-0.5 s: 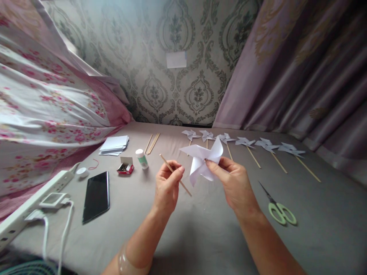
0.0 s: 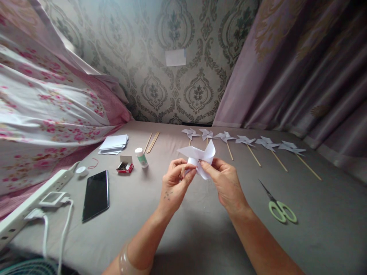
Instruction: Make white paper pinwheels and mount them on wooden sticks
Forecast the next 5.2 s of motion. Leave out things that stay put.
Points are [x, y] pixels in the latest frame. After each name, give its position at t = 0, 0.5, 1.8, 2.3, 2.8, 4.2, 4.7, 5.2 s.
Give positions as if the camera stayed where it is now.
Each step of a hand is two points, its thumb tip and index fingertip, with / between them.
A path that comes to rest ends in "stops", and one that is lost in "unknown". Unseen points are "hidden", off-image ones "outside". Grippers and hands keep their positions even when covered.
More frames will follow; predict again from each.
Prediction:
white paper pinwheel: [199, 160] [193, 163] [192, 166] [188, 165] [188, 166] [188, 167] [188, 165] [194, 168]
wooden stick: [183, 175] [179, 172] [178, 179] [174, 178] [175, 179] [175, 178] [173, 178] [179, 178]
left hand: [196, 171]/[197, 169] [193, 169]/[193, 170] [194, 169]/[180, 156] [190, 167]/[176, 155] [192, 168]/[179, 155] [192, 169]/[181, 155] [189, 167]/[178, 155] [197, 168]/[182, 157]
right hand: [199, 161]/[198, 160] [194, 166]/[192, 165] [193, 166]/[191, 167] [198, 166]/[192, 166] [196, 169]/[190, 167] [194, 170]/[190, 168] [195, 166]/[197, 160] [192, 169]/[192, 167]

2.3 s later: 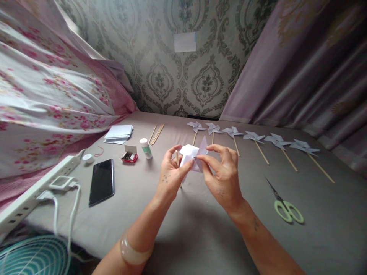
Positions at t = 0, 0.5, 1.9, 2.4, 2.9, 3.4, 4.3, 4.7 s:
white paper pinwheel: [194, 157] [194, 159] [194, 160] [194, 158] [201, 161] [218, 166] [224, 172] [216, 175]
wooden stick: [179, 170] [181, 171] [180, 170] [178, 170] [184, 170] [166, 152] [168, 168] [168, 168]
small metal thumbtack: [194, 158] [196, 159] [195, 162] [194, 158] hidden hidden hidden [216, 175]
left hand: [197, 159]/[182, 147] [198, 161]/[185, 147] [198, 162]/[187, 148] [196, 159]/[183, 148] [204, 161]/[188, 149] [181, 148]/[173, 144] [227, 174]/[223, 172] [218, 179]/[216, 177]
right hand: [205, 160]/[198, 159] [202, 162]/[196, 160] [201, 163]/[196, 161] [201, 159]/[203, 153] [199, 162]/[198, 160] [219, 166]/[218, 164] [224, 173]/[221, 168] [217, 175]/[218, 170]

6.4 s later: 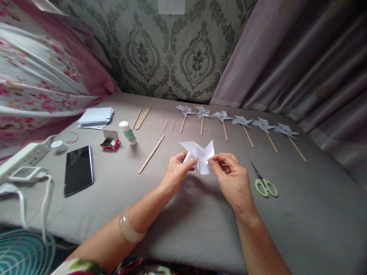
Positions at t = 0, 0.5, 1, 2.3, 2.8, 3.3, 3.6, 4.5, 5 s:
white paper pinwheel: [198, 157] [198, 157] [198, 157] [203, 162] [203, 162] [202, 162] [204, 163] stops
small metal thumbtack: [208, 160] [222, 156] [217, 166] [205, 164] [208, 160] [210, 169] [210, 165] [207, 166] [207, 165]
left hand: [198, 159]/[199, 159] [199, 160]/[198, 158] [199, 159]/[197, 158] [207, 165]/[206, 166] [205, 164]/[204, 165] [202, 163]/[201, 165] [205, 165]/[203, 167] [209, 167]/[206, 169] [211, 167]/[207, 169]
right hand: [210, 161]/[209, 160] [222, 157]/[222, 157] [217, 165]/[216, 162] [209, 164]/[206, 163] [216, 161]/[211, 160] [215, 168]/[211, 167] [214, 166]/[213, 166] [212, 166]/[214, 168] [212, 166]/[210, 166]

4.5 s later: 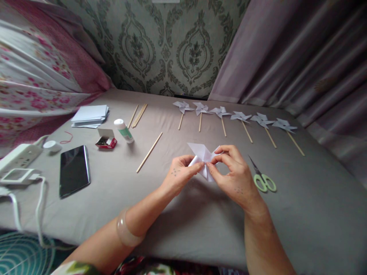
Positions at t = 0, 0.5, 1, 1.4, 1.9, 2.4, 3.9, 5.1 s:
white paper pinwheel: [204, 160] [203, 160] [203, 161] [203, 161] [196, 155] [192, 153] [200, 157] [203, 159]
small metal thumbtack: [206, 163] [206, 162] [205, 163] [204, 162] [214, 164] [213, 164] [201, 161] hidden
left hand: [207, 164]/[205, 166] [209, 164]/[206, 166] [210, 165]/[208, 167] [207, 165]/[205, 166] [196, 158]/[196, 158] [191, 154]/[191, 155] [201, 161]/[201, 163] [201, 165]/[201, 167]
right hand: [211, 163]/[212, 165] [210, 163]/[209, 163] [211, 164]/[207, 164] [208, 163]/[205, 163] [229, 162]/[226, 163] [215, 166]/[213, 166] [205, 161]/[202, 159] [206, 162]/[212, 142]

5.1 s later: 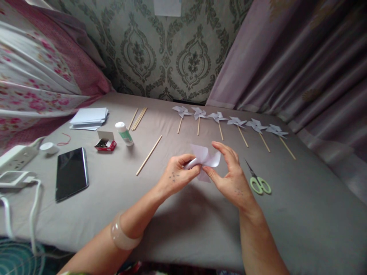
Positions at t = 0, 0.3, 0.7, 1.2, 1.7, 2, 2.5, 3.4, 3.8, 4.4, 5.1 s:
white paper pinwheel: [202, 162] [204, 164] [202, 166] [202, 169] [200, 171] [201, 170] [200, 158] [214, 153] [208, 156] [244, 151] [240, 126]
wooden stick: [149, 155] [149, 155] [149, 155] [149, 155] [149, 155] [149, 155] hidden hidden [148, 153] [215, 131] [209, 132]
left hand: [200, 168]/[201, 170] [202, 170]/[205, 170] [203, 171]/[204, 171] [201, 173]/[202, 172] [200, 174]/[199, 173] [202, 175]/[199, 171] [200, 160]/[197, 156] [177, 146]/[176, 146] [158, 141]/[158, 142] [228, 116]/[220, 116] [222, 115]/[219, 116]
right hand: [206, 165]/[211, 146] [205, 168]/[207, 157] [203, 170]/[204, 167] [202, 171]/[203, 171] [201, 171]/[200, 172] [201, 170]/[201, 170] [208, 160]/[205, 154] [214, 155]/[215, 152] [209, 158]/[209, 154] [242, 149]/[236, 148] [240, 125]/[244, 123]

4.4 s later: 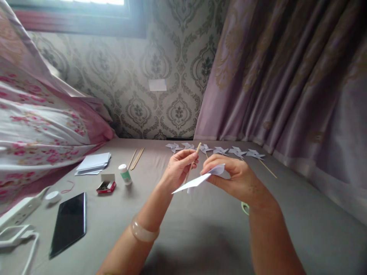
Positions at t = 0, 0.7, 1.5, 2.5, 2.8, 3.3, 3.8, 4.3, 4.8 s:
white paper pinwheel: [205, 176] [204, 161] [201, 163] [201, 163] [201, 162] [196, 153] [190, 156] stops
wooden stick: [191, 166] [186, 163] [191, 154] [191, 155] [192, 155] [185, 166] [179, 175] [183, 177] [186, 179]
left hand: [198, 154]/[196, 153] [195, 154]/[195, 154] [197, 159]/[198, 158] [195, 161]/[197, 158] [195, 163]/[196, 159] [191, 157]/[195, 159] [187, 155]/[192, 158] [193, 160]/[192, 158] [193, 160]/[191, 157]
right hand: [203, 176]/[202, 175] [204, 160]/[205, 159] [204, 162]/[202, 158] [204, 163]/[203, 159] [204, 162]/[203, 158] [198, 155]/[197, 152] [190, 157]/[191, 154] stops

